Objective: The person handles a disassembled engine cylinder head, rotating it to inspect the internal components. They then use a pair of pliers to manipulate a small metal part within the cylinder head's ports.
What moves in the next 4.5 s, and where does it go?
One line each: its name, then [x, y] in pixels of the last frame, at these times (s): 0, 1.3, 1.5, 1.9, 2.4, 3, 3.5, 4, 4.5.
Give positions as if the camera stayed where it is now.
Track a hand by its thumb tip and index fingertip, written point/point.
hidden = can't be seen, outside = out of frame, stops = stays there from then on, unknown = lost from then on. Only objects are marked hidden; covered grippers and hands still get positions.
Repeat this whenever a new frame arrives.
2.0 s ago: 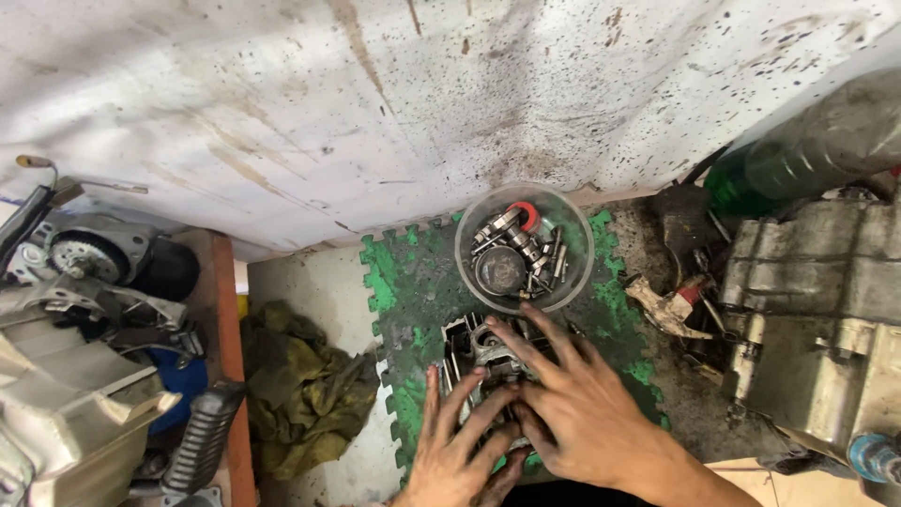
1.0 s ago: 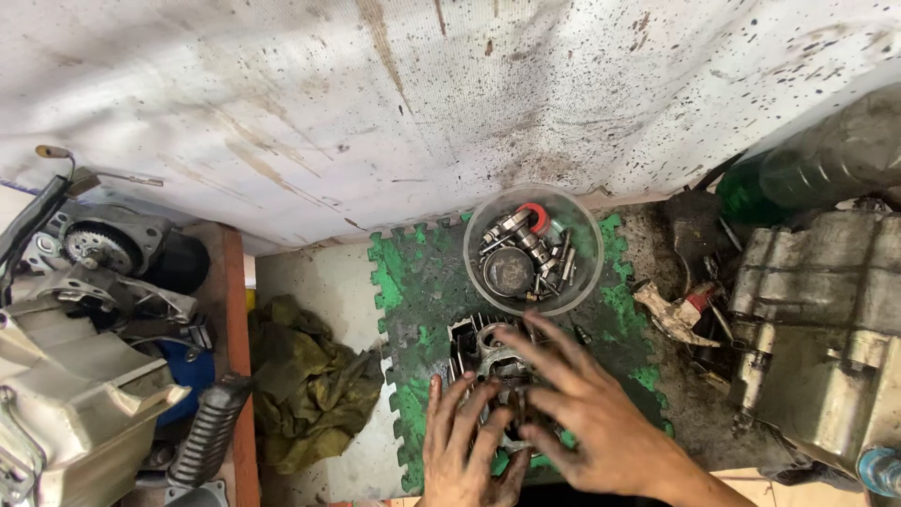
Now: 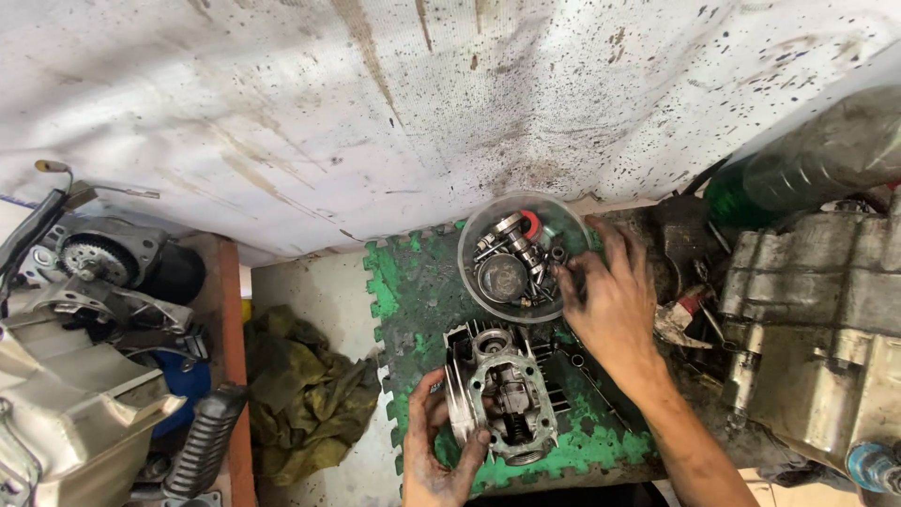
finned metal cylinder head: [501, 392] [499, 390] [499, 390] [499, 390] [502, 389] [506, 413] [490, 389] [500, 383] [499, 368]
left hand: [482, 431]/[439, 370] [408, 391]/[406, 380] [430, 391]/[426, 372] [458, 406]/[431, 356] [505, 464]/[443, 361] [444, 484]/[395, 358] [408, 407]/[458, 366] [480, 428]/[408, 350] [465, 412]/[459, 378]
right hand: [557, 278]/[578, 270] [585, 281]/[589, 259] [566, 304]/[563, 276] [553, 380]/[546, 347] [545, 466]/[548, 345] [589, 438]/[553, 339] [574, 344]/[544, 317] [558, 430]/[565, 310] [580, 407]/[568, 355]

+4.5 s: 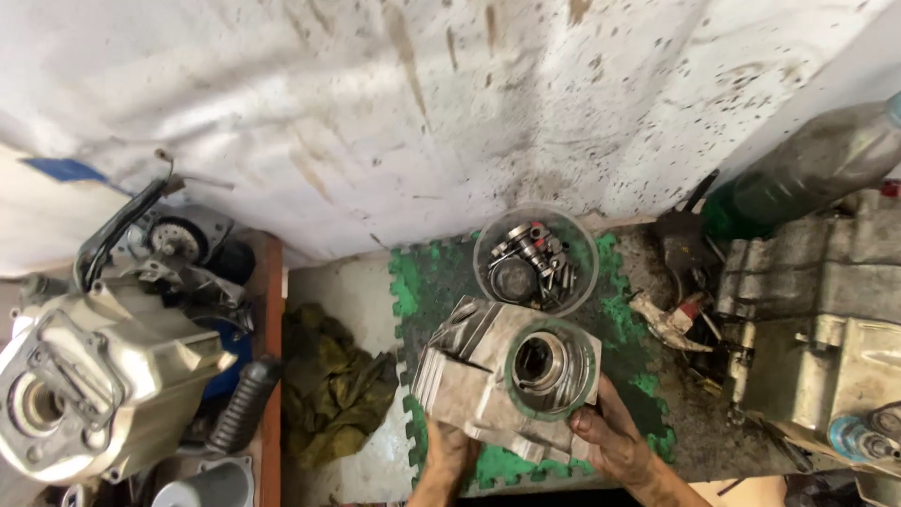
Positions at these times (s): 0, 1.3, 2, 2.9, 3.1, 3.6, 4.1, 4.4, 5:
finned metal cylinder head: [510, 380] [541, 397] [492, 396] [508, 413] [508, 406] [503, 413] [525, 409] [528, 402] [514, 383]
left hand: [476, 420]/[472, 392] [513, 395]/[463, 335] [432, 434]/[464, 394] [449, 450]/[479, 407] [456, 453]/[483, 425] [521, 489]/[458, 368] [527, 477]/[467, 375] [500, 453]/[462, 385] [500, 430]/[476, 364]
right hand: [584, 417]/[576, 370] [598, 409]/[588, 316] [537, 398]/[551, 363] [576, 405]/[571, 383] [534, 466]/[573, 378] [541, 490]/[564, 367] [549, 482]/[569, 358] [557, 476]/[569, 349] [531, 446]/[552, 338]

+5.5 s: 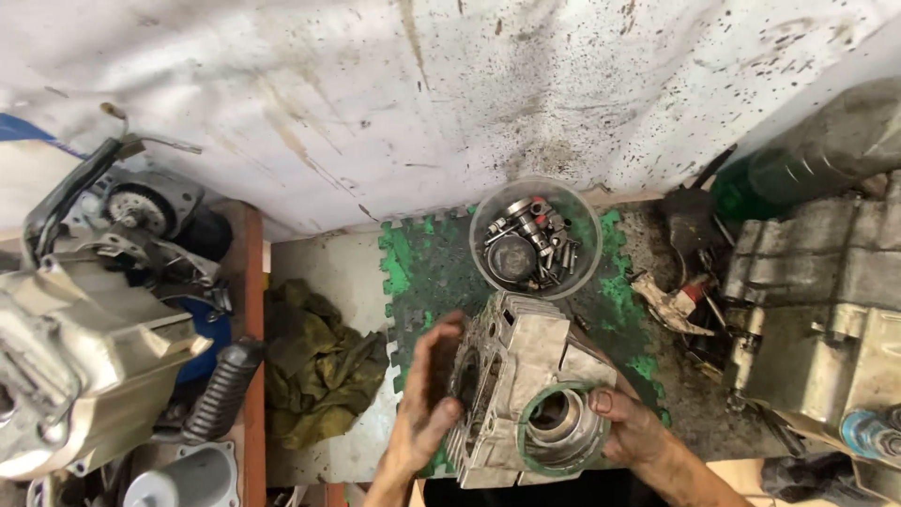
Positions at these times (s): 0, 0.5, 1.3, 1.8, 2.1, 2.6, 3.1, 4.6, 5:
finned metal cylinder head: [529, 392] [528, 401] [484, 398] [497, 362] [493, 351] [487, 354] [427, 391] outside outside
left hand: [453, 406]/[461, 340] [458, 417]/[449, 342] [432, 428]/[415, 363] [495, 414]/[463, 383] [498, 395]/[477, 371] [489, 390]/[479, 369] [477, 396]/[468, 380] outside outside
right hand: [597, 401]/[565, 344] [604, 410]/[553, 379] [503, 418]/[498, 358] [513, 394]/[513, 350] [512, 394]/[513, 366] [517, 388]/[514, 372] [507, 396]/[508, 371] [476, 404]/[469, 391] outside

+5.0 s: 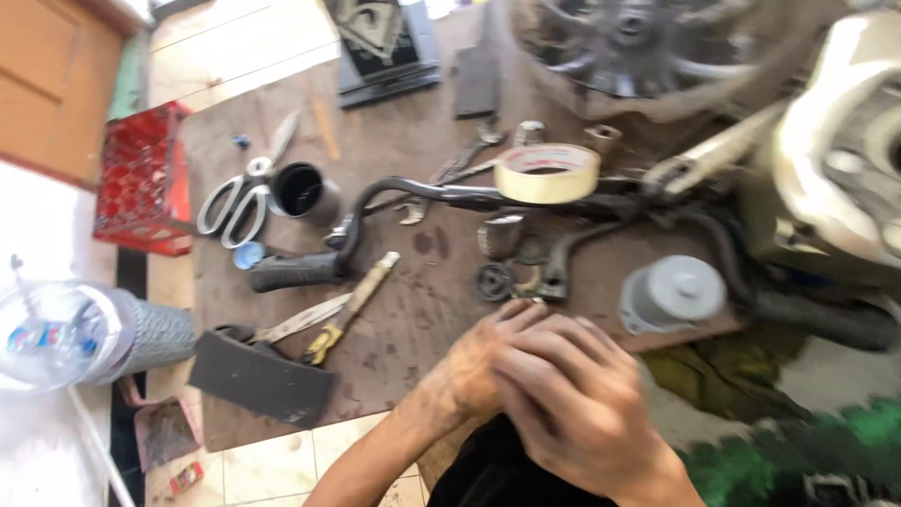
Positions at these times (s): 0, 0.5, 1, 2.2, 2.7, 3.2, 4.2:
yellow utility knife: [349, 313] [337, 322] [401, 283] [374, 268] [353, 498] outside outside
left hand: [548, 377]/[564, 342] [540, 350]/[552, 325] [553, 359]/[561, 330] [572, 366]/[590, 335] [637, 327]/[608, 323] [750, 446]/[712, 436] outside
right hand: [494, 375]/[499, 356] [352, 336]/[346, 319] [392, 311]/[383, 292] [414, 313]/[390, 272] outside outside outside

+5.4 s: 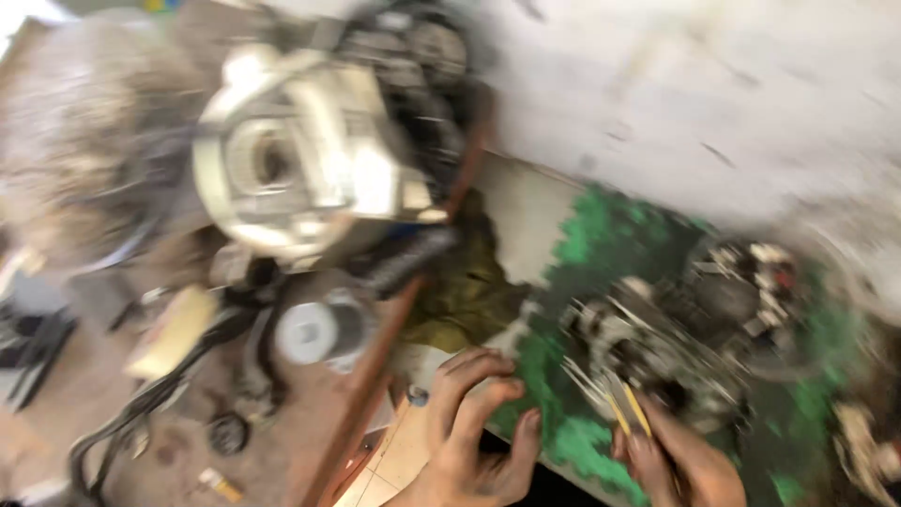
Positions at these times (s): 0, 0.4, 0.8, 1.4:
yellow utility knife: [631, 413] [282, 418] [57, 436] [92, 417]
short orange and white cigarette: [220, 484] outside hidden hidden
left hand: [527, 407]/[511, 385] [130, 484]/[92, 483] [145, 460]/[117, 434] [125, 413]/[118, 418]
right hand: [640, 442]/[636, 400] [294, 440]/[267, 391] [138, 458]/[54, 427] [147, 423]/[97, 402]

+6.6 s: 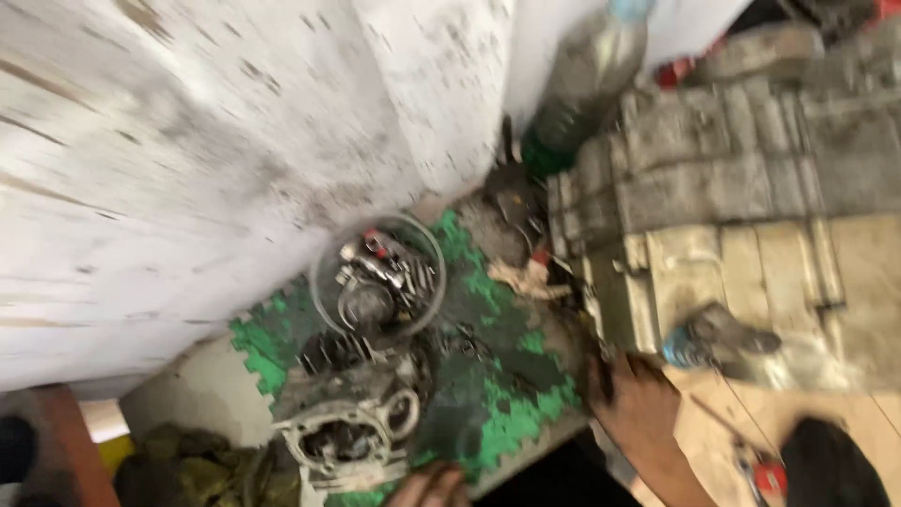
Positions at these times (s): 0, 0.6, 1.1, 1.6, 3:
finned metal cylinder head: [352, 411] [352, 411] [352, 411] [352, 411] [360, 451]
yellow utility knife: hidden hidden [611, 369] [595, 342] [441, 431]
right hand: [592, 360]/[611, 362] [608, 378]/[615, 347] [604, 390]/[617, 359] [608, 371]/[593, 335] [425, 506]/[414, 367]

